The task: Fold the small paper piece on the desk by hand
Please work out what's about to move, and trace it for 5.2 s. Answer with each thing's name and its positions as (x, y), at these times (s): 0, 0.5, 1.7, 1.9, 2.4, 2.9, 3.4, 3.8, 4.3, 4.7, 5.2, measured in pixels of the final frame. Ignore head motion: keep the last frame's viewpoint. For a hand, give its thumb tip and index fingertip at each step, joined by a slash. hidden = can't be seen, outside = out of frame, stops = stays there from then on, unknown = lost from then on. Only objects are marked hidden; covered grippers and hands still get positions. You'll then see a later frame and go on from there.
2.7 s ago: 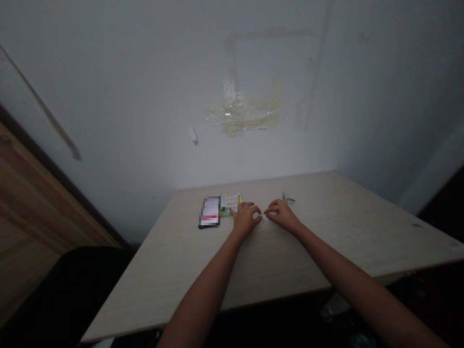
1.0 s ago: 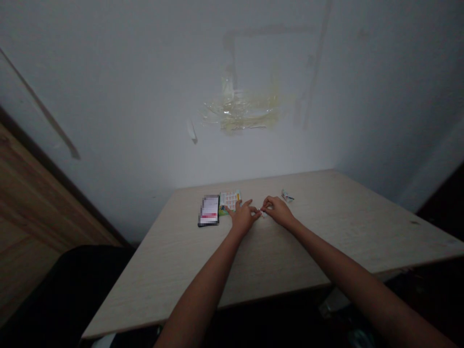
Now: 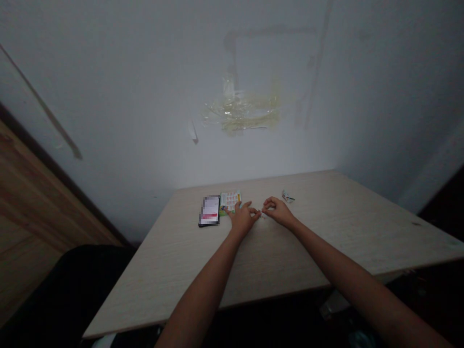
right hand: (263, 211)/(265, 206) (264, 212)/(264, 210) (265, 218)/(266, 216) (265, 216)/(267, 213) (265, 214)/(266, 211) (263, 210)/(265, 209) (262, 207)/(264, 207) (264, 207)/(264, 205) (264, 210)/(263, 205) (264, 210)/(263, 209) (265, 212)/(264, 210)

